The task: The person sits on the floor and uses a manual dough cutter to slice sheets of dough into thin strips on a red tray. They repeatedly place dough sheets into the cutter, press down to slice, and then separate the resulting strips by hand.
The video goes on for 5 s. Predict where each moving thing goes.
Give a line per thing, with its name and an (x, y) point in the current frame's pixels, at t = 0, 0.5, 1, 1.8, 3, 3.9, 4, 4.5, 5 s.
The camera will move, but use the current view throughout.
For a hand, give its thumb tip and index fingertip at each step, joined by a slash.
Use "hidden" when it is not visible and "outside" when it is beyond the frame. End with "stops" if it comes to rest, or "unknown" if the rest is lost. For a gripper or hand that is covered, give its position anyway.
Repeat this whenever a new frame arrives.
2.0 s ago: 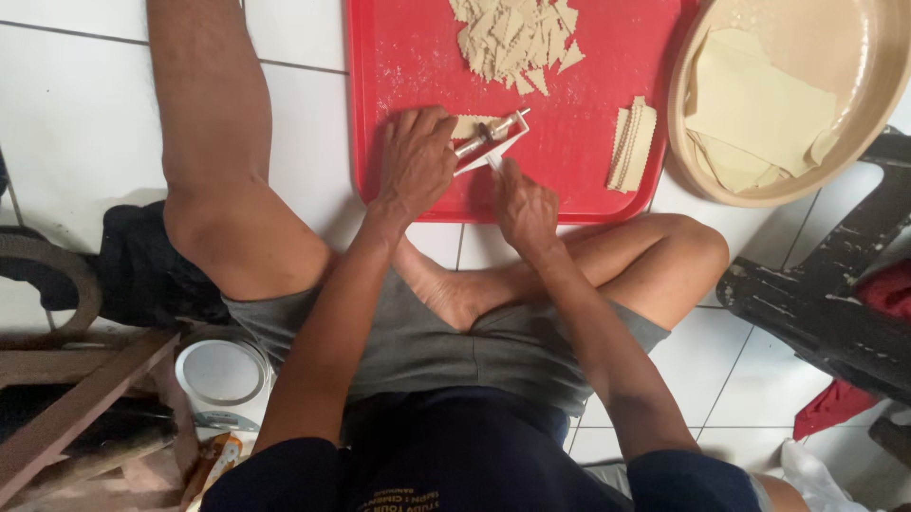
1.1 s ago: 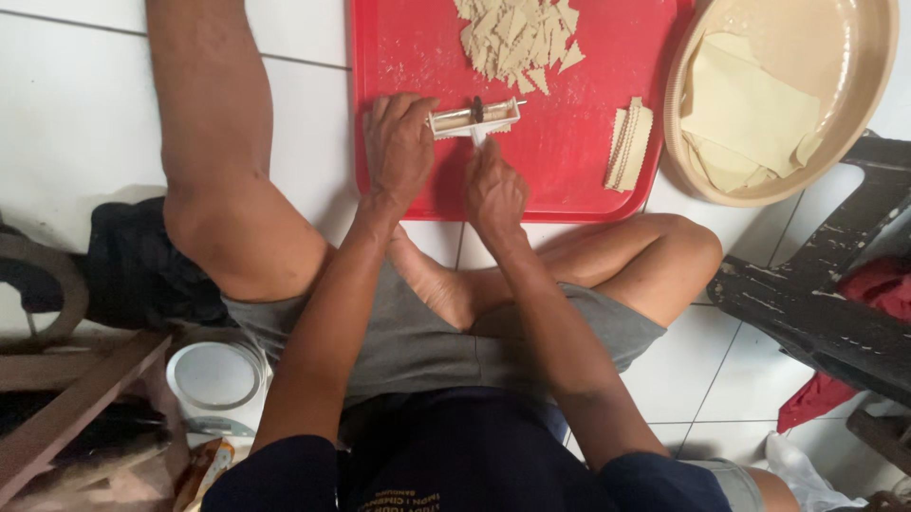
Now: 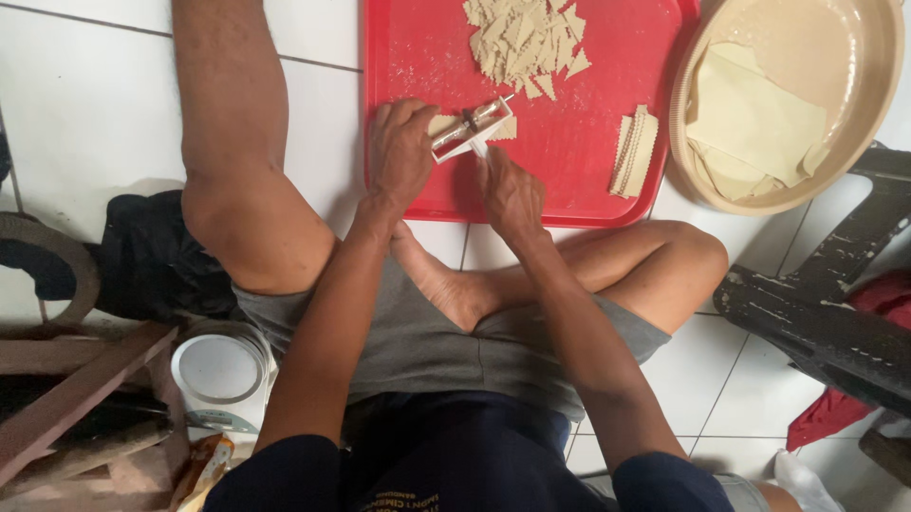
white-handled rolling dough cutter: (473, 132) (502, 184) (475, 135) (479, 190) (492, 192) (458, 152) (463, 166) (480, 190) (441, 131)
left hand: (427, 130)/(438, 111) (462, 152)/(464, 118) (403, 116)/(416, 91) (444, 150)/(449, 121) (452, 152)/(450, 125) (433, 122)/(429, 125) (447, 126)/(431, 124) (431, 146)/(439, 121) (403, 124)/(423, 106)
right hand: (480, 161)/(490, 168) (510, 213)/(515, 212) (480, 171)/(489, 169) (483, 221)/(491, 217) (497, 223)/(505, 217) (464, 181)/(472, 181) (466, 193)/(474, 195) (488, 219)/(495, 212) (448, 159)/(460, 167)

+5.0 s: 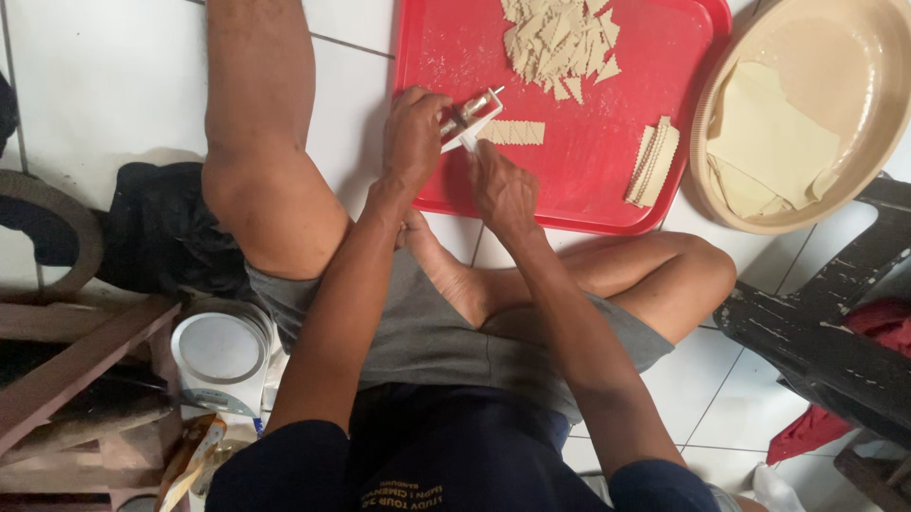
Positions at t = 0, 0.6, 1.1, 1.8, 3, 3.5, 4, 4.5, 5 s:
white-handled rolling dough cutter: (468, 125) (492, 187) (497, 196) (618, 155) stops
crimped dough strip: (503, 132) (518, 140) (519, 146) (534, 148) (566, 176) (565, 168) (559, 176) stops
left hand: (429, 115)/(451, 99) (451, 137)/(465, 120) (469, 158)/(478, 163) (521, 177)/(532, 154) (577, 104)/(586, 71) (571, 152)/(567, 149) (572, 154)/(565, 154) (565, 165)/(563, 162) (568, 124)/(567, 118)
right hand: (473, 155)/(484, 163) (504, 219)/(510, 210) (521, 224)/(517, 221) (606, 184)/(616, 167) (580, 166)/(576, 174) (557, 175)/(554, 170) (572, 170)/(561, 159) (558, 170)/(556, 171) (571, 174)/(561, 165)

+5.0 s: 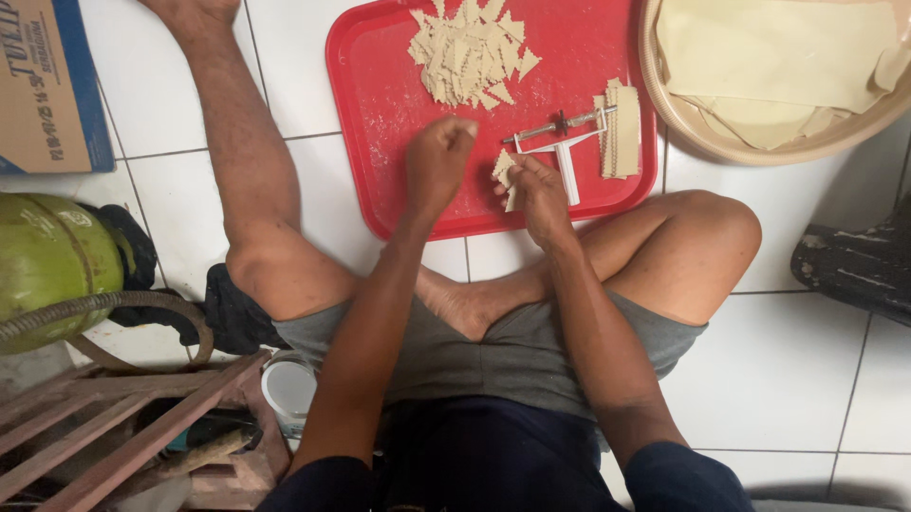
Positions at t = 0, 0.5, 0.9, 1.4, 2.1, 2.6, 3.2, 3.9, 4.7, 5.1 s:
left hand: (471, 131)/(476, 124) (482, 158)/(483, 150) (457, 123)/(461, 110) (490, 164)/(489, 162) (504, 167)/(502, 153) (454, 90)/(446, 60) (490, 157)/(491, 152) (497, 163)/(495, 163) (466, 94)/(467, 73) (489, 163)/(490, 165)

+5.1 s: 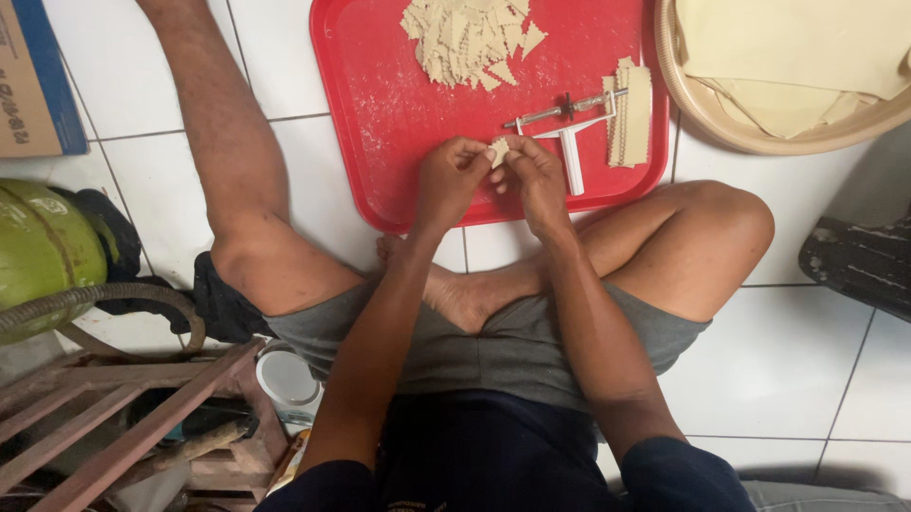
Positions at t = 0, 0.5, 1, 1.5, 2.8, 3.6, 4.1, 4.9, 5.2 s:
white-handled rolling dough cutter: (567, 122) (567, 122) (567, 122) (567, 122) (567, 122) (565, 121) (500, 157) (479, 141) (495, 161)
crimped dough strip: (498, 152) (496, 158) (516, 140) hidden hidden hidden hidden hidden hidden
crimped dough strip: hidden hidden hidden (628, 118) (561, 138) (467, 141) (455, 136) (439, 138) (455, 142)
left hand: (490, 152)/(491, 154) (475, 109)/(481, 108) (427, 169)/(428, 147) (430, 198)/(429, 177) (430, 195)/(428, 176) (472, 156)/(471, 131) (446, 148)/(447, 124) (437, 160)/(451, 140) (450, 164)/(457, 143)
right hand: (509, 154)/(496, 147) (501, 152)/(500, 160) (527, 131)/(525, 134) (644, 150)/(653, 152) (576, 133)/(576, 123) (561, 149)/(574, 141) (501, 185)/(514, 176) (478, 170)/(490, 168) (495, 189)/(508, 185)

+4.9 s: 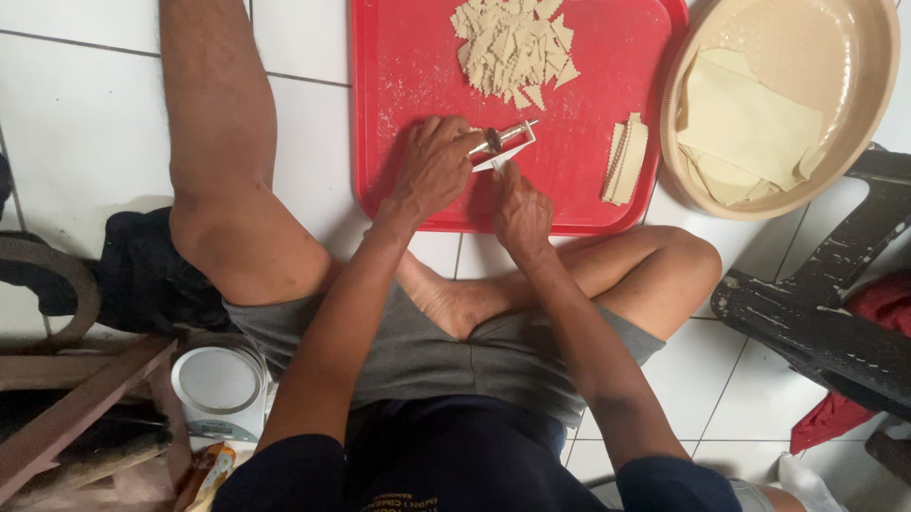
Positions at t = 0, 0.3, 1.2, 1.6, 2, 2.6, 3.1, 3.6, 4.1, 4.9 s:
white-handled rolling dough cutter: (498, 149) (507, 172) (537, 193) (521, 181) (494, 146) (492, 174) (518, 191) (483, 147) (507, 207) (483, 167)
left hand: (463, 158)/(483, 143) (473, 165)/(484, 146) (467, 162)/(465, 125) (448, 148)/(454, 125) (447, 145)/(465, 131) (487, 139)/(476, 116) (458, 163)/(456, 140) (445, 146)/(449, 154) (461, 164)/(463, 142) (454, 153)/(453, 131)
right hand: (496, 177)/(504, 177) (506, 199)/(515, 197) (538, 219)/(544, 211) (522, 210)/(529, 203) (493, 175)/(501, 167) (491, 206)/(498, 205) (517, 218)/(525, 212) (490, 175)/(497, 164) (512, 237)/(519, 222) (478, 199)/(490, 187)

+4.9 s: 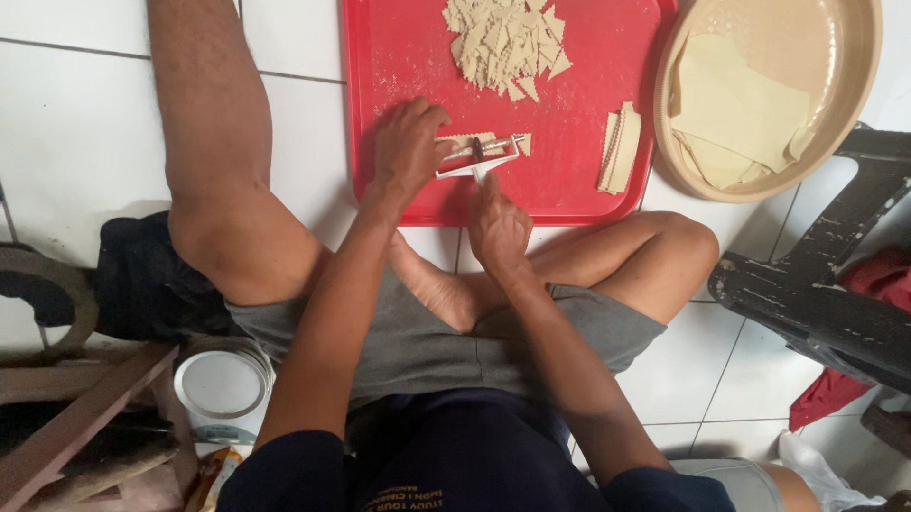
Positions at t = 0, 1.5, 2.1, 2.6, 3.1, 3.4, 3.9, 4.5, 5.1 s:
white-handled rolling dough cutter: (478, 159) (511, 198) (461, 140) (472, 179) (478, 185) (453, 146) (464, 162) (453, 163) (456, 176)
left hand: (449, 147)/(447, 124) (470, 151)/(461, 128) (420, 128)/(422, 119) (452, 139)/(433, 134) (424, 145)/(429, 127) (419, 139)/(427, 130) (437, 134)/(424, 127) (398, 139)/(403, 124) (439, 148)/(425, 133)
right hand: (475, 192)/(487, 180) (515, 231)/(522, 219) (471, 171)/(479, 178) (477, 210)/(489, 215) (487, 213)/(493, 201) (465, 172)/(470, 167) (476, 188)/(486, 191) (464, 195)/(470, 186) (464, 208)/(472, 192)

